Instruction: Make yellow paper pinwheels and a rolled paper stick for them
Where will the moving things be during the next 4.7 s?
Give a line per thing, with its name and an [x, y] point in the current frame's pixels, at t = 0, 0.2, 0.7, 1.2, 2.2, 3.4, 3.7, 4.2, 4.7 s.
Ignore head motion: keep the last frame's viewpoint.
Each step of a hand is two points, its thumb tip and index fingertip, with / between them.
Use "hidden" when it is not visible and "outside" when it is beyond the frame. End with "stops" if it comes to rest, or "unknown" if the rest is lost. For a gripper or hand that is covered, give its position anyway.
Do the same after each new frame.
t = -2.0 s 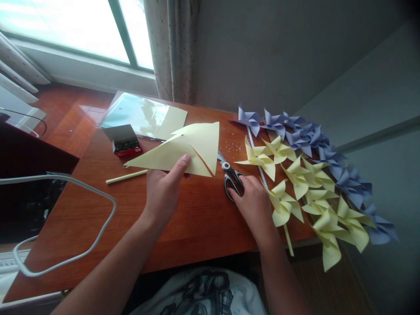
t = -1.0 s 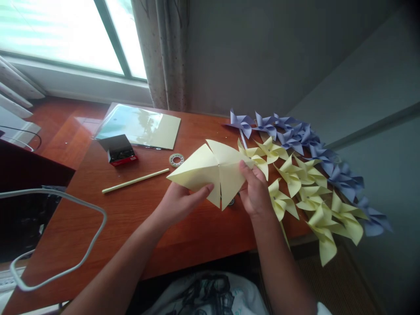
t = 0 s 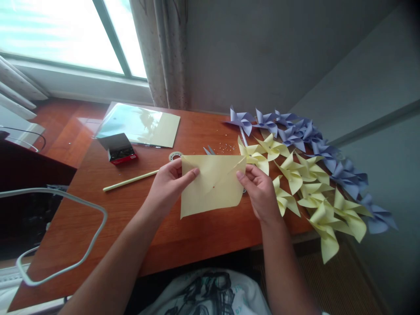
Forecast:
yellow paper square with diagonal cuts: [212, 185] [210, 184] [202, 200] [200, 208] [200, 209] stops
left hand: [204, 173]/[199, 169] [198, 168]/[193, 159] [206, 176]/[207, 173] [209, 179]/[210, 181] [213, 180]/[211, 179] [213, 182]/[211, 183] [213, 181]/[211, 184] [210, 181]/[210, 183] [209, 182]/[209, 184]
right hand: [237, 173]/[235, 168] [236, 174]/[237, 172] [212, 177]/[210, 177] [213, 173]/[210, 174] [215, 177]/[209, 174] [213, 177]/[211, 178] [213, 177]/[211, 179] [214, 176]/[210, 180] [214, 178]/[209, 183]

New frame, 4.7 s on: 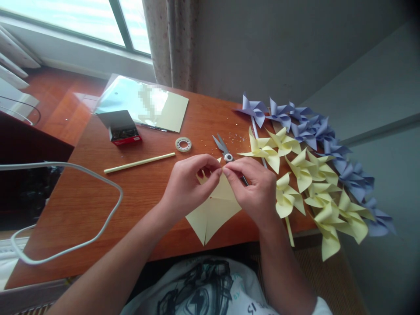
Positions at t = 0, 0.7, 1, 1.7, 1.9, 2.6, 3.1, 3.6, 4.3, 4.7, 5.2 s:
right hand: [227, 169]/[222, 174] [227, 168]/[223, 169] [226, 169]/[223, 169] [223, 172]/[216, 170] [227, 169]/[222, 168] [227, 166]/[223, 168] [226, 170]/[218, 165] [228, 174]/[217, 165] [229, 177]/[219, 166] [231, 171]/[225, 171] [229, 170]/[227, 174]

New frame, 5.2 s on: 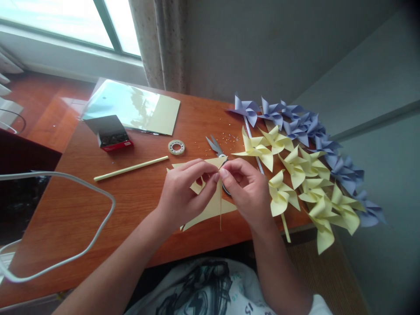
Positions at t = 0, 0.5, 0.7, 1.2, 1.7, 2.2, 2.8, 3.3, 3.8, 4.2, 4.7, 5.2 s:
black and white scissors: [223, 160] [223, 160] [223, 160] [223, 160] [225, 163] [246, 157] [258, 175] [237, 183] stops
left hand: [217, 179]/[219, 181] [222, 181]/[220, 177] [219, 178]/[219, 178] [216, 174]/[215, 177] [217, 173]/[215, 176] [217, 171]/[213, 174] [216, 171]/[214, 173] [219, 174]/[217, 175] [217, 176]/[222, 175] [214, 177]/[221, 175] [214, 177]/[223, 176] [215, 177]/[224, 178]
right hand: [222, 172]/[220, 176] [222, 170]/[222, 172] [221, 171]/[219, 173] [233, 173]/[231, 166] [227, 179]/[233, 171] [254, 181]/[242, 176] [250, 202]/[243, 198] [234, 202]/[244, 191] [234, 205]/[247, 192] stops

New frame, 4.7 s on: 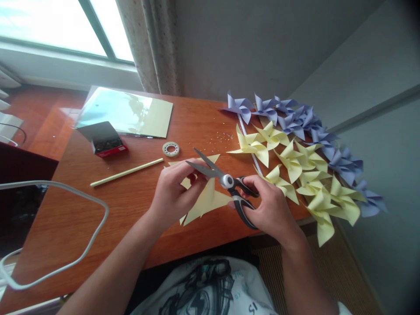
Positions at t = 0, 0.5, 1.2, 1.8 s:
yellow paper square with diagonal cuts: [205, 194] [205, 194] [204, 196] [198, 202]
black and white scissors: [228, 182] [229, 182] [233, 175] [216, 170]
left hand: [206, 176]/[215, 175] [207, 176]/[216, 176] [209, 174]/[210, 175] [211, 172]/[205, 172]
right hand: [231, 203]/[242, 188] [230, 204]/[241, 189] [229, 197]/[239, 189] [208, 187]/[220, 174]

